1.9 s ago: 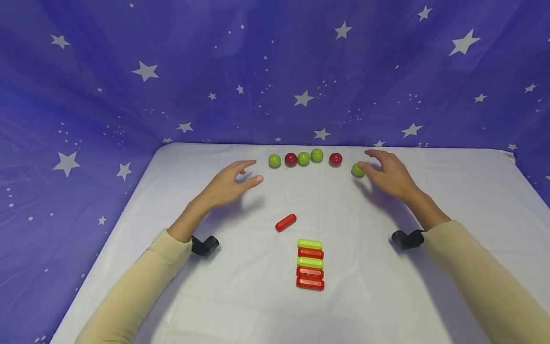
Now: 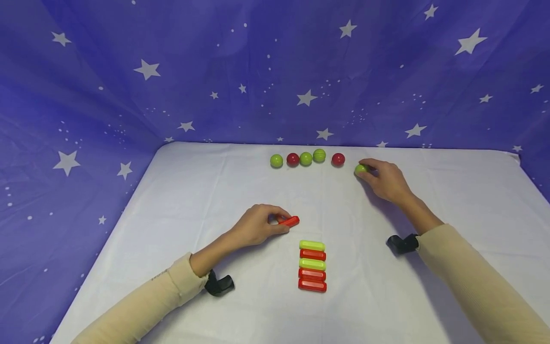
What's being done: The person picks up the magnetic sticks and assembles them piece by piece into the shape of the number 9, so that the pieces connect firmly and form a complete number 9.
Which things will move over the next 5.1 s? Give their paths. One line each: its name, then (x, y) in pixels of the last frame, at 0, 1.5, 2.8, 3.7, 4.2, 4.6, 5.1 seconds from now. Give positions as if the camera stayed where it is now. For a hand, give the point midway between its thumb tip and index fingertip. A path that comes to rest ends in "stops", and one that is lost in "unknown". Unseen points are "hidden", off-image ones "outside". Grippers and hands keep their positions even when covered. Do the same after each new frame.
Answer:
red magnetic stick: (289, 223) (289, 223) (289, 223) (296, 213) (302, 201) (312, 197) (314, 198)
green magnetic ball: (361, 171) (341, 187) (337, 201) stops
left hand: (288, 227) (289, 227) (288, 224) (295, 217) (302, 204) (313, 200) (314, 199)
right hand: (360, 168) (339, 188) (336, 202) stops

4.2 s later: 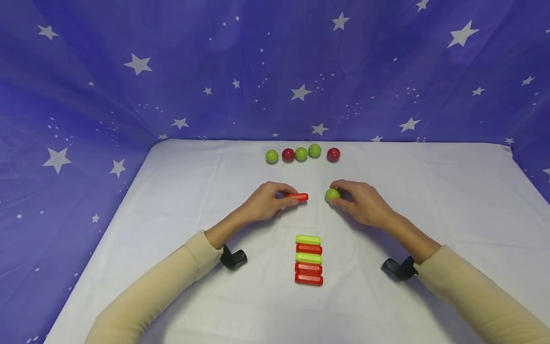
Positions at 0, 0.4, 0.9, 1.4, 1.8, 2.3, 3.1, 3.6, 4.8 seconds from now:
red magnetic stick: (297, 197) (307, 193) (310, 193) (315, 194) stops
left hand: (297, 200) (308, 195) (309, 194) (313, 194) (313, 194) (312, 195) (311, 196) (309, 196) (266, 152)

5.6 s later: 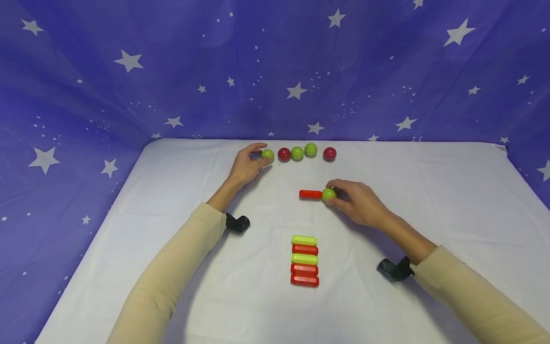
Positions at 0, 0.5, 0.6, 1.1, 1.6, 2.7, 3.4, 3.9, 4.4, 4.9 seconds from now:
green magnetic ball: (267, 156) (267, 156) (268, 156) (267, 156) (267, 157) (269, 169) (280, 185) (283, 189) (287, 191) (289, 192)
left hand: (267, 151) (268, 154) (268, 154) (268, 155) (267, 155) (272, 166) (283, 185) (284, 189) (289, 191) (291, 192)

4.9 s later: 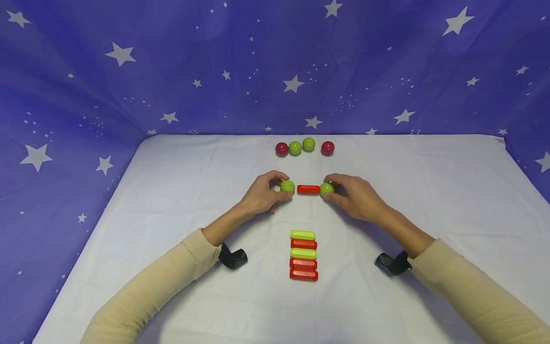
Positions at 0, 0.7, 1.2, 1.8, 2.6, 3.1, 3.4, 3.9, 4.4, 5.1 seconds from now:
yellow-green magnetic stick: (302, 235) (302, 235) (302, 235) (302, 235) (302, 235) (302, 235) (302, 235) (304, 235) (297, 223) (290, 216)
left hand: (289, 187) (291, 186) (292, 187) (292, 186) (289, 185) (297, 199) (305, 216) (305, 231) (298, 219) (292, 219)

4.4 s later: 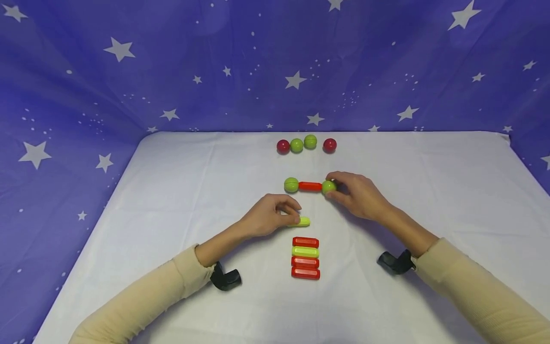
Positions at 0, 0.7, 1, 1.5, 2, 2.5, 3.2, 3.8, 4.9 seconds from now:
yellow-green magnetic stick: (298, 222) (291, 214) (292, 211) (291, 212) (291, 209) (291, 203) stops
left hand: (299, 217) (294, 217) (297, 212) (294, 209) (291, 203) stops

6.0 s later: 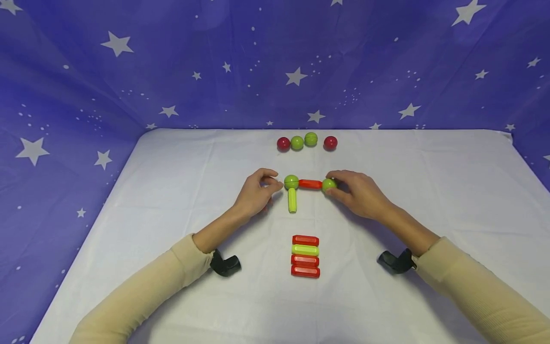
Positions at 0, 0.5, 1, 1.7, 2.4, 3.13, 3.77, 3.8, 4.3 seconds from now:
red magnetic ball: (284, 144) (284, 144) (284, 144) (281, 146) (280, 146) (280, 145) (276, 146) (276, 147) (279, 171)
left hand: (278, 179) (275, 149) (284, 140) (283, 144) (281, 144) (281, 145) (278, 145) (278, 146) (281, 170)

